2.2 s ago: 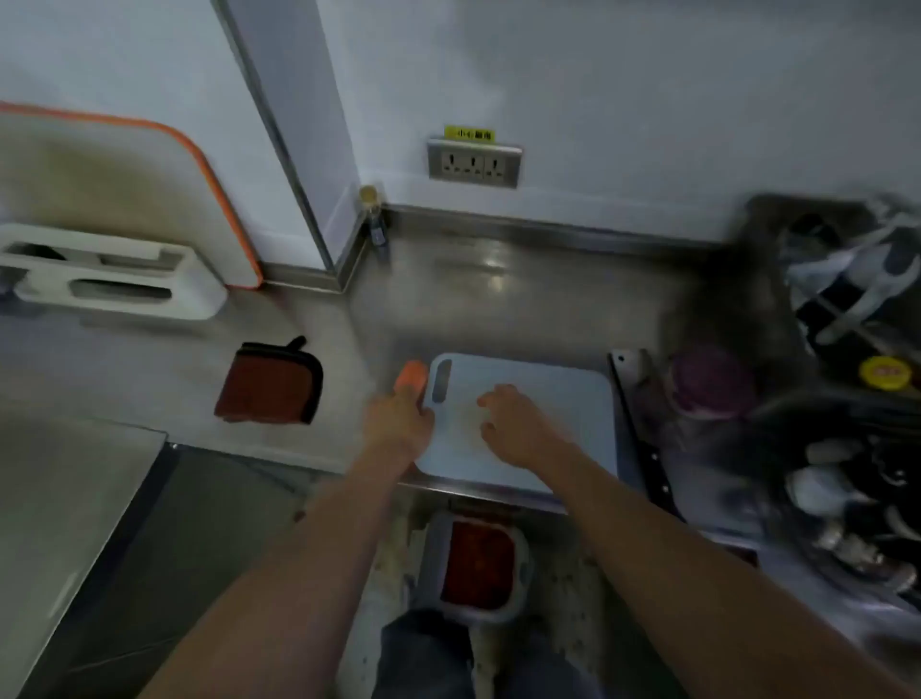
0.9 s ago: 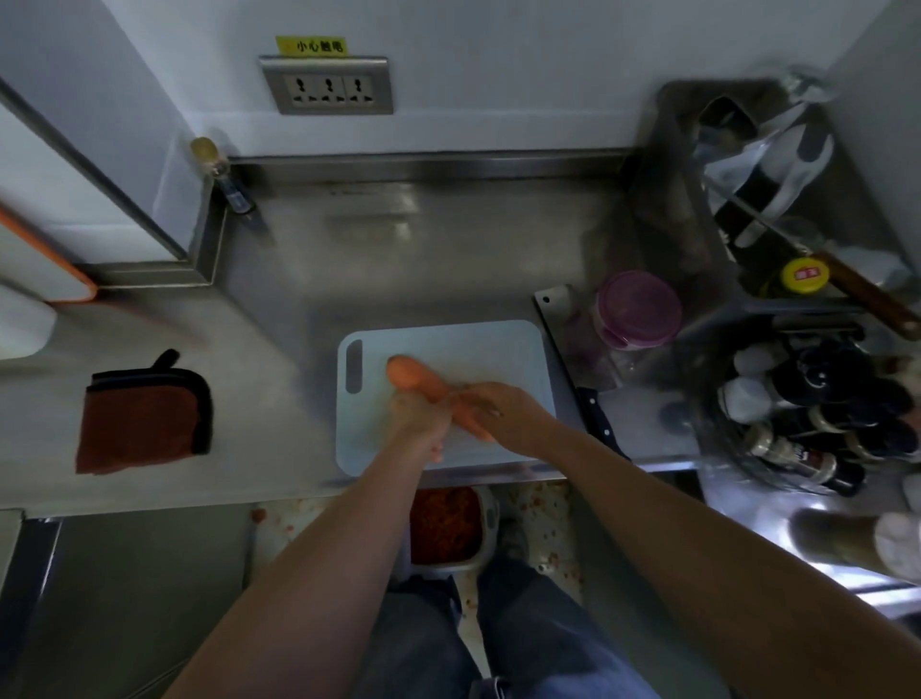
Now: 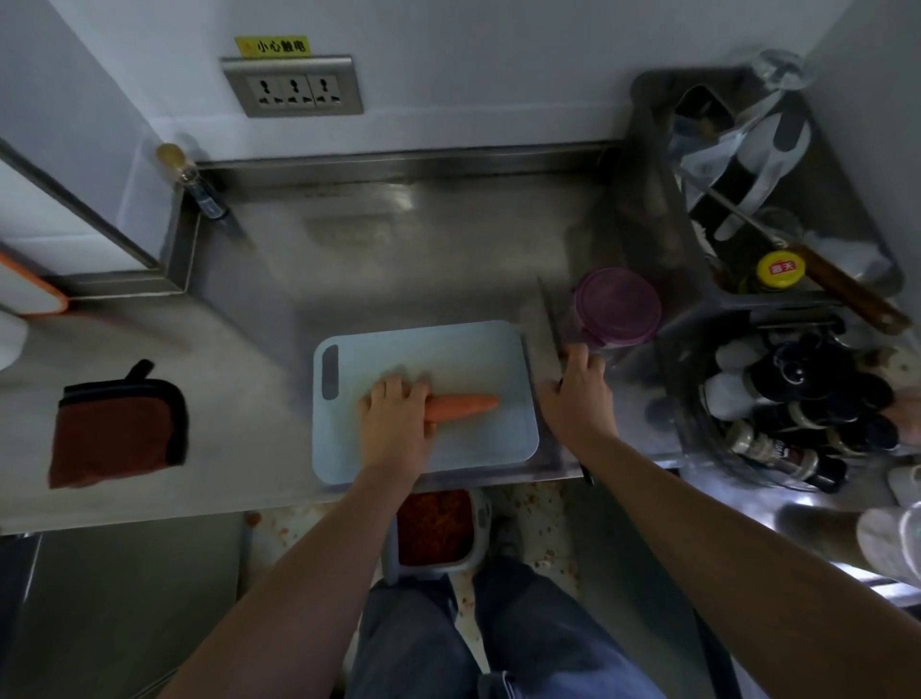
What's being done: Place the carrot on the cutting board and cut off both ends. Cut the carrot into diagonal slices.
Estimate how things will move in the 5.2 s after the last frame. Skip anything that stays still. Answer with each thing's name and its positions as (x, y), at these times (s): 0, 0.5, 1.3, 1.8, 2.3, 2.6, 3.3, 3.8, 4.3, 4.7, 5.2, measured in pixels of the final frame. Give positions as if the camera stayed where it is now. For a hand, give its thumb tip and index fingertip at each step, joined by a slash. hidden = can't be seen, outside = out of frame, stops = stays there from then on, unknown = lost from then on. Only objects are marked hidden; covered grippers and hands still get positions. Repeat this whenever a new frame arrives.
orange carrot: (435, 408) (431, 403) (410, 404) (409, 402) (408, 407) (406, 407) (403, 436) stops
steel cleaver with black handle: (560, 360) (492, 372) (486, 369) (479, 365) (458, 369) (455, 371) (453, 392) (512, 378) (480, 405) (524, 370) (519, 366)
light blue cutting board: (424, 401) (424, 401) (424, 401) (424, 401) (424, 401) (424, 401) (423, 422) stops
left hand: (433, 414)/(426, 375) (429, 416)/(422, 381) (430, 405)/(414, 392) (436, 405)/(428, 374) (433, 394)/(428, 378) (435, 392)/(432, 381) (433, 427)/(428, 408) (450, 439)/(428, 392) (439, 433)/(424, 398) (440, 434)/(424, 395) (443, 429)/(426, 388)
right hand: (552, 384)/(561, 359) (509, 397)/(503, 383) (505, 390)/(503, 378) (506, 390)/(500, 384) (484, 395)/(477, 381) (482, 404)/(473, 384) (480, 427)/(476, 419) (532, 407)/(526, 399) (514, 435)/(507, 426) (546, 403)/(543, 393) (542, 396)/(539, 382)

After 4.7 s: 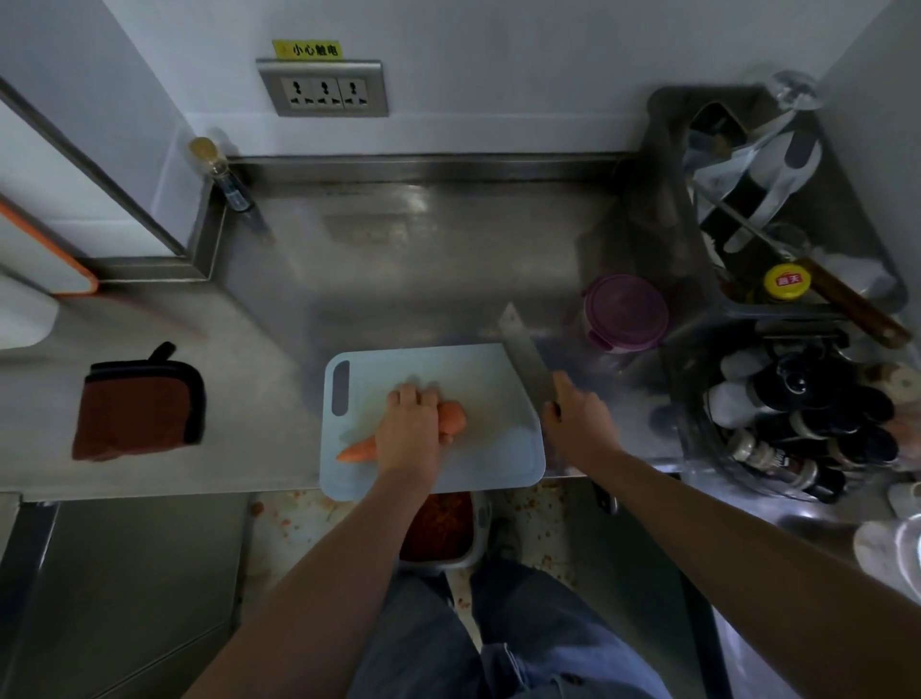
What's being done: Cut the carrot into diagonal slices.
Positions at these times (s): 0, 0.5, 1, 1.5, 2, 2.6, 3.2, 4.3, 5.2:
orange carrot: (414, 432) (418, 430) (428, 416) (422, 430) (423, 432) (417, 433) stops
steel cleaver with black handle: (532, 369) (528, 365) (505, 380) (474, 388) (470, 393) (460, 382) (461, 391) (458, 372) (451, 391)
left hand: (447, 427)/(434, 388) (451, 423)/(436, 382) (448, 419)/(428, 385) (444, 418)/(442, 393) (441, 416)/(445, 404) (435, 418)/(438, 411) (437, 415)/(442, 397) (447, 417)/(435, 400) (446, 417)/(436, 410)
right hand: (552, 401)/(549, 392) (548, 394)/(546, 382) (527, 409)/(522, 398) (501, 410)/(490, 393) (498, 426)/(490, 399) (486, 407)/(476, 384) (493, 417)/(469, 351) (477, 401)/(471, 341) (481, 433)/(461, 367)

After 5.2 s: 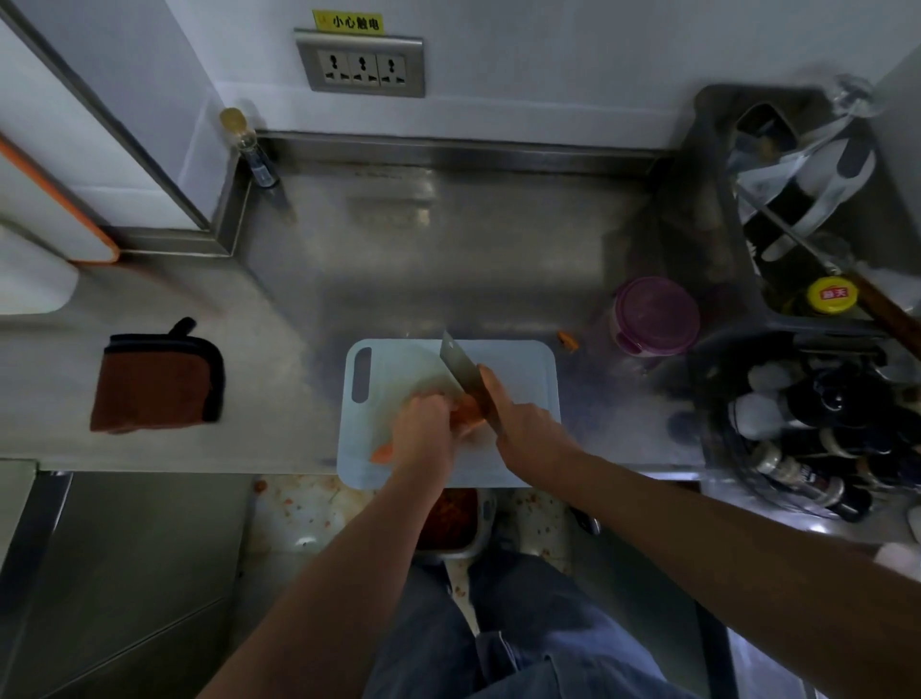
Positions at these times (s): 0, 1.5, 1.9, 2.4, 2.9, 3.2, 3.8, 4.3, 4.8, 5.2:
steel cleaver with black handle: (475, 385) (460, 377) (467, 372) (466, 384) (465, 368) (469, 388) (452, 373) (465, 388) (451, 386) (452, 375)
left hand: (468, 411)/(458, 403) (458, 410)/(453, 410) (453, 418)/(449, 401) (463, 413)/(449, 412) (452, 416)/(450, 405) (459, 412)/(451, 402) (454, 417)/(447, 412) (461, 411)/(446, 415) (453, 415)/(440, 419) (455, 419)/(448, 419)
right hand: (504, 429)/(486, 362) (485, 415)/(471, 355) (487, 403)/(481, 345) (498, 430)/(479, 362) (489, 402)/(480, 341) (498, 427)/(482, 361) (484, 410)/(468, 347) (491, 420)/(477, 381) (483, 431)/(461, 382) (481, 405)/(466, 371)

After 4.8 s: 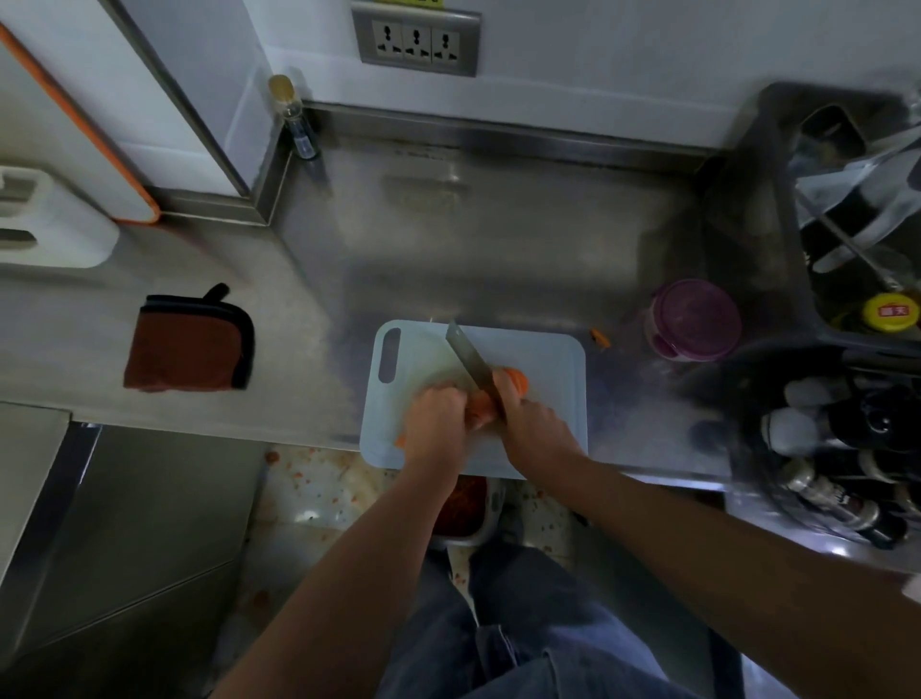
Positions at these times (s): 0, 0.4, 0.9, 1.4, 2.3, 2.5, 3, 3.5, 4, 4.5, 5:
left hand: (478, 403)/(465, 406) (480, 407)/(473, 406) (485, 403)/(473, 408) (468, 414)/(459, 391) (467, 407)/(457, 416) (463, 412)/(459, 412) (471, 407)/(460, 407) (462, 412)/(456, 407) stops
right hand: (508, 421)/(490, 370) (510, 395)/(498, 360) (513, 424)/(493, 373) (504, 395)/(492, 350) (501, 409)/(486, 363) (506, 403)/(496, 355) (505, 421)/(492, 375) (496, 402)/(485, 353) (501, 417)/(486, 372) (492, 402)/(479, 353) (508, 429)/(488, 381)

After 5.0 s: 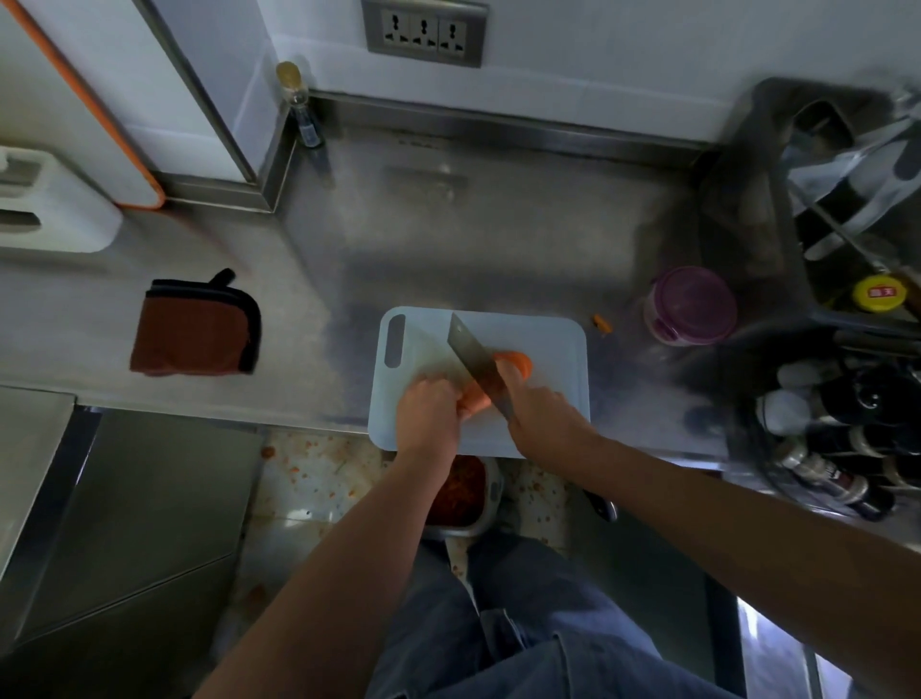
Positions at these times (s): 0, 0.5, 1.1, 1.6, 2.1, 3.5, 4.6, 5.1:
steel cleaver with black handle: (482, 368) (475, 345) (469, 364) (465, 341) (468, 363) (451, 360) (445, 358) (458, 373)
left hand: (468, 394)/(459, 393) (466, 392)/(460, 402) (475, 391)/(461, 399) (464, 399)/(455, 387) (469, 392)/(455, 398) (457, 394)/(452, 408) (450, 400)/(437, 409) (455, 401)/(437, 405)
right hand: (515, 409)/(494, 362) (498, 383)/(486, 335) (503, 412)/(480, 359) (494, 378)/(480, 330) (499, 406)/(478, 359) (477, 407)/(459, 359) (473, 392)/(456, 346) (487, 407)/(470, 371)

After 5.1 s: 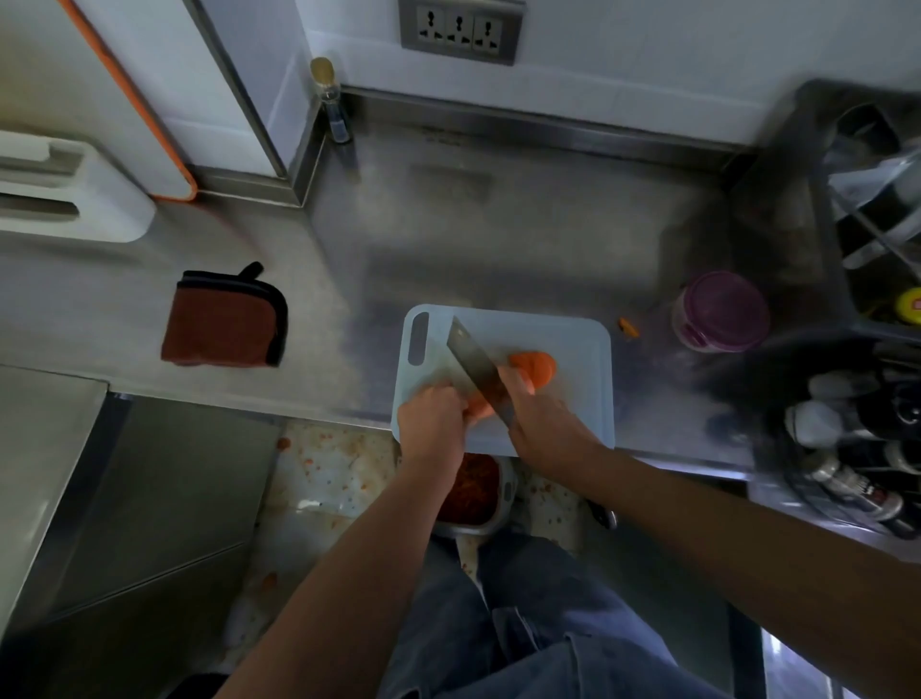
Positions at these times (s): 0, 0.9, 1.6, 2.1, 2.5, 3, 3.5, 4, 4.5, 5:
steel cleaver with black handle: (484, 373) (477, 375) (489, 351) (490, 362) (474, 354) (481, 367) (475, 349) (471, 365) (477, 363) (464, 359)
right hand: (511, 408)/(495, 371) (505, 411)/(487, 372) (515, 393)/(505, 342) (522, 403)/(503, 358) (508, 399)/(492, 352) (514, 411)/(494, 362) (501, 390)/(488, 339) (503, 411)/(483, 365) (504, 398)/(492, 355) (494, 404)/(480, 356)

